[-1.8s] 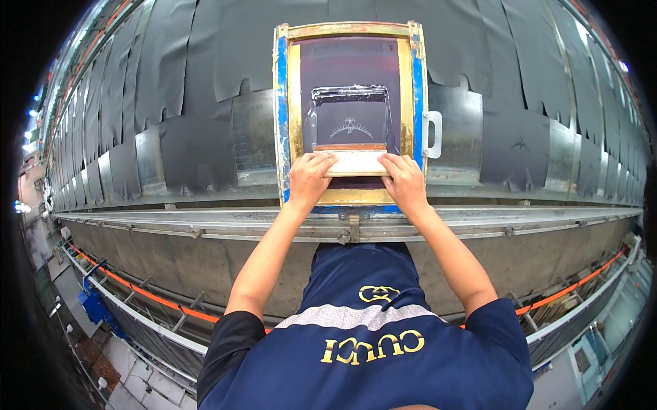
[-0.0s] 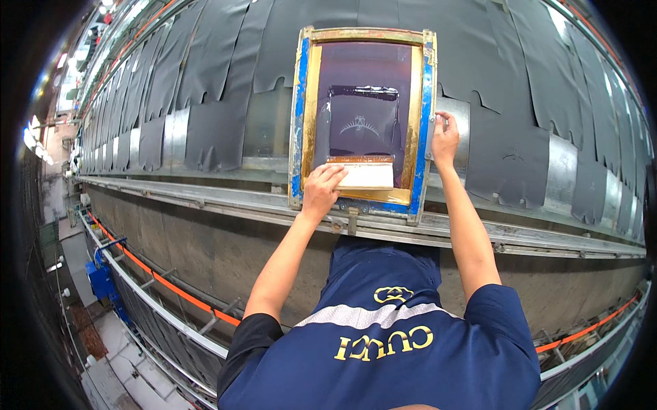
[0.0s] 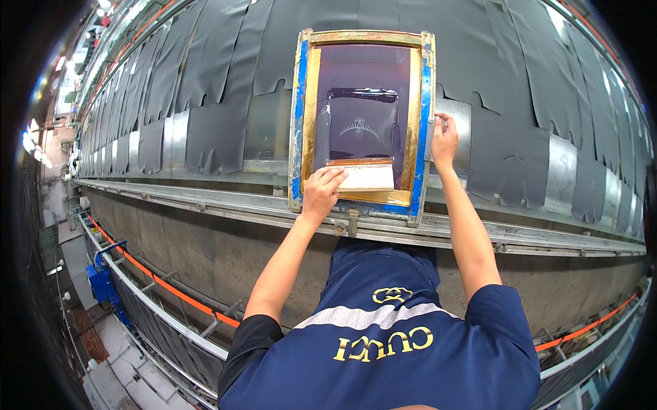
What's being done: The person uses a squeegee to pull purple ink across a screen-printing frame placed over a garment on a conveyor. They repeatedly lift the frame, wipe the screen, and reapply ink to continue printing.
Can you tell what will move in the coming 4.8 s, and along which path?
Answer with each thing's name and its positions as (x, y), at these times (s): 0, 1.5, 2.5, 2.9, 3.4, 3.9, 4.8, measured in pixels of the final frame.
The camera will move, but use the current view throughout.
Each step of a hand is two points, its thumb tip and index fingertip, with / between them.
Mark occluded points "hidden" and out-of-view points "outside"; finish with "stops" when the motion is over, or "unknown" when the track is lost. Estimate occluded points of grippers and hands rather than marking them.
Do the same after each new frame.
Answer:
screen-printing frame with blue and yellow edges: (362, 123) (368, 123) (298, 115) (232, 125) (224, 127) stops
wooden squeegee with orange blade: (360, 175) (373, 124) (295, 161) (231, 164) (228, 149) (228, 148) (226, 159)
left hand: (338, 190)/(347, 174) (346, 128)/(357, 121) (278, 177)/(282, 161) (221, 179)/(222, 165) (215, 160)/(219, 149) (217, 153)/(221, 143) (214, 166)/(218, 156)
right hand: (438, 119)/(438, 117) (402, 139)/(398, 124) (368, 94)/(370, 92) (282, 108)/(285, 106) (258, 121)/(266, 108) (246, 155)/(239, 143) (263, 133)/(273, 121)

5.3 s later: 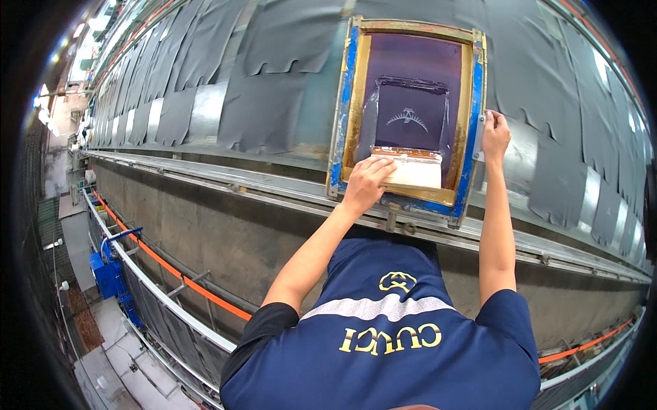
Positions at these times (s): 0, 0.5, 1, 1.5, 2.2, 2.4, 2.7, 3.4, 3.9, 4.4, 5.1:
screen-printing frame with blue and yellow edges: (410, 115) (275, 102) (272, 106) (262, 101) (262, 101) (262, 101) (271, 106) (190, 108) (189, 113) (177, 111) (177, 111)
wooden squeegee with orange blade: (407, 169) (270, 147) (259, 154) (266, 111) (264, 126) (258, 142) (255, 144) (179, 143) (172, 159) (175, 103) (178, 105)
left hand: (380, 181)/(391, 165) (256, 160)/(259, 147) (244, 161)/(249, 151) (250, 119)/(256, 110) (248, 126)/(255, 122) (240, 147)/(247, 140) (240, 155)/(244, 143) (172, 153)/(172, 143) (167, 166)/(166, 157) (170, 111)/(172, 103) (172, 110)/(175, 104)
right hand: (487, 110)/(485, 110) (339, 88)/(340, 89) (327, 94)/(334, 92) (283, 124)/(280, 110) (283, 138)/(280, 125) (277, 142)/(286, 126) (325, 89)/(331, 86) (214, 94)/(219, 93) (209, 98)/(213, 96) (181, 111)/(179, 101) (185, 112)/(182, 104)

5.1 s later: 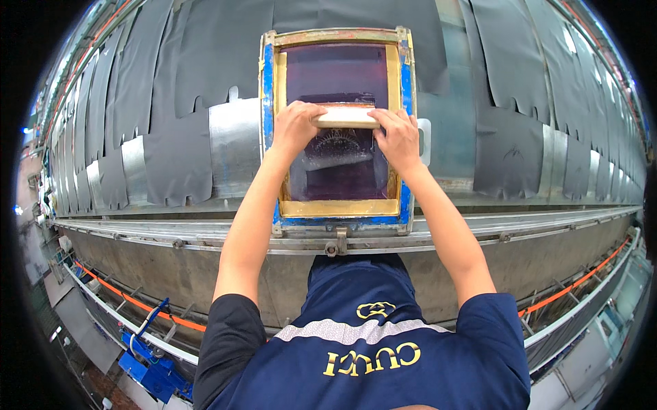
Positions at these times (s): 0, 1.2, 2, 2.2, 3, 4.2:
screen-printing frame with blue and yellow edges: (337, 127) (213, 139) (186, 146) (186, 146) (186, 146) (132, 159)
wooden squeegee with orange blade: (343, 116) (218, 194) (188, 188) (176, 143) (177, 140) (129, 203)
left hand: (312, 123)/(325, 113) (206, 211)/(205, 195) (175, 199)/(177, 188) (165, 154)/(168, 142) (163, 149)/(168, 141) (128, 218)/(123, 205)
right hand: (379, 132)/(373, 117) (284, 108)/(288, 106) (230, 130)/(237, 119) (190, 147)/(188, 129) (196, 149)/(190, 136) (144, 143)/(150, 138)

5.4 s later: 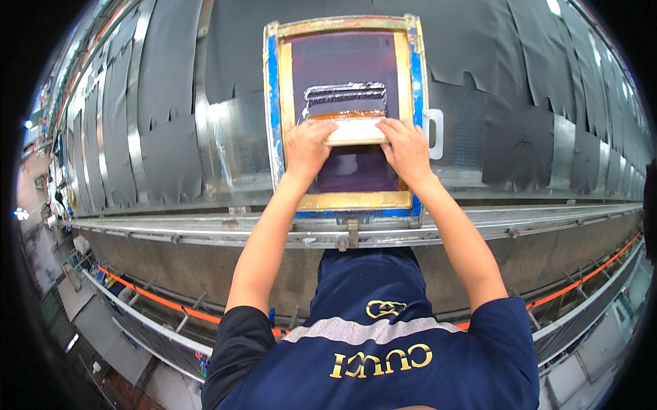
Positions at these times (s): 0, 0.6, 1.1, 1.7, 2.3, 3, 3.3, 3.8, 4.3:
screen-printing frame with blue and yellow edges: (345, 118) (345, 118) (345, 118) (313, 114) (331, 113) stops
wooden squeegee with orange blade: (351, 130) (350, 110) (345, 172) (321, 177) (343, 183) (338, 200) (333, 117) (336, 169) (337, 142)
left hand: (323, 138)/(333, 125) (323, 118)/(334, 107) (318, 186)/(328, 173) (296, 197)/(298, 179) (322, 204)/(328, 185) (311, 215)/(324, 198) (303, 137)/(312, 116) (308, 178)/(317, 163) (308, 147)/(316, 138)
right hand: (385, 144)/(379, 125) (385, 125)/(380, 108) (409, 123)/(420, 111) (398, 95)/(396, 90) (424, 99)/(421, 93) (420, 105)/(420, 96) (371, 132)/(378, 107) (376, 181)/(366, 164) (376, 153)/(369, 137)

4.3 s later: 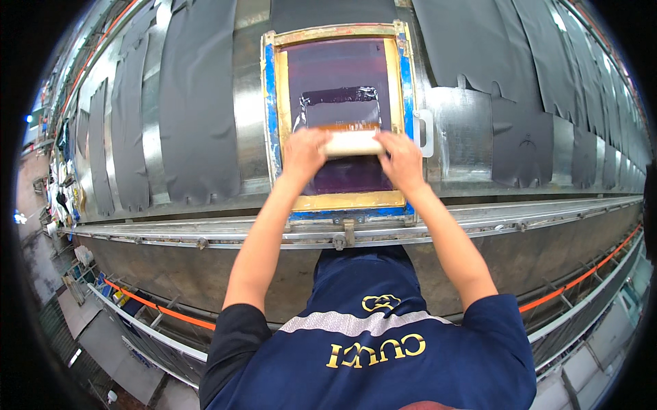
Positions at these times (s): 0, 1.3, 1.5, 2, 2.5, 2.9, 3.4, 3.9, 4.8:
screen-printing frame with blue and yellow edges: (340, 120) (216, 142) (216, 143) (204, 147) (204, 147) (204, 147) (220, 141) (167, 153) (140, 169)
wooden squeegee with orange blade: (348, 142) (218, 191) (212, 200) (202, 146) (209, 178) (212, 159) (217, 188) (167, 200) (141, 174)
left hand: (320, 147)/(329, 139) (205, 208)/(205, 192) (200, 216)/(200, 202) (192, 159)/(193, 145) (199, 184)/(201, 174) (199, 166)/(202, 157) (204, 200)/(206, 187) (162, 214)/(159, 202) (135, 183)/(134, 174)
right hand: (384, 153)/(378, 137) (271, 117)/(272, 114) (267, 120)/(269, 116) (217, 148)/(215, 127) (233, 182)/(221, 169) (233, 167)/(225, 154) (270, 114)/(282, 109) (191, 128)/(203, 125) (141, 171)/(143, 156)

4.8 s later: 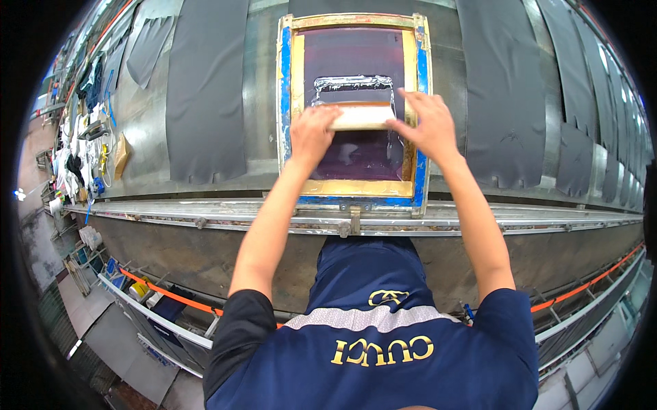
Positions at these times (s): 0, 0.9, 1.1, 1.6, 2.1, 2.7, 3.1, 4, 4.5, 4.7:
screen-printing frame with blue and yellow edges: (354, 109) (354, 109) (354, 109) (351, 109) (223, 121) (201, 129) stops
wooden squeegee with orange blade: (358, 117) (361, 115) (358, 158) (354, 163) (234, 168) (217, 178) (210, 120) (215, 167) (211, 120) (214, 159)
left hand: (328, 128)/(341, 112) (329, 120)/(342, 111) (329, 163)/(341, 154) (327, 178)/(338, 163) (222, 187)/(222, 170) (204, 187)/(207, 175) (197, 133)/(201, 122) (201, 172)/(207, 163) (197, 135)/(199, 124) (202, 172)/(203, 161)
right hand: (397, 113)/(405, 92) (393, 130)/(389, 114) (388, 173)/(387, 153) (434, 91)/(435, 89) (292, 96)/(295, 94) (267, 108)/(275, 100) (231, 129)/(224, 115) (235, 177)/(227, 161) (273, 101)/(279, 94) (270, 100)/(276, 95)

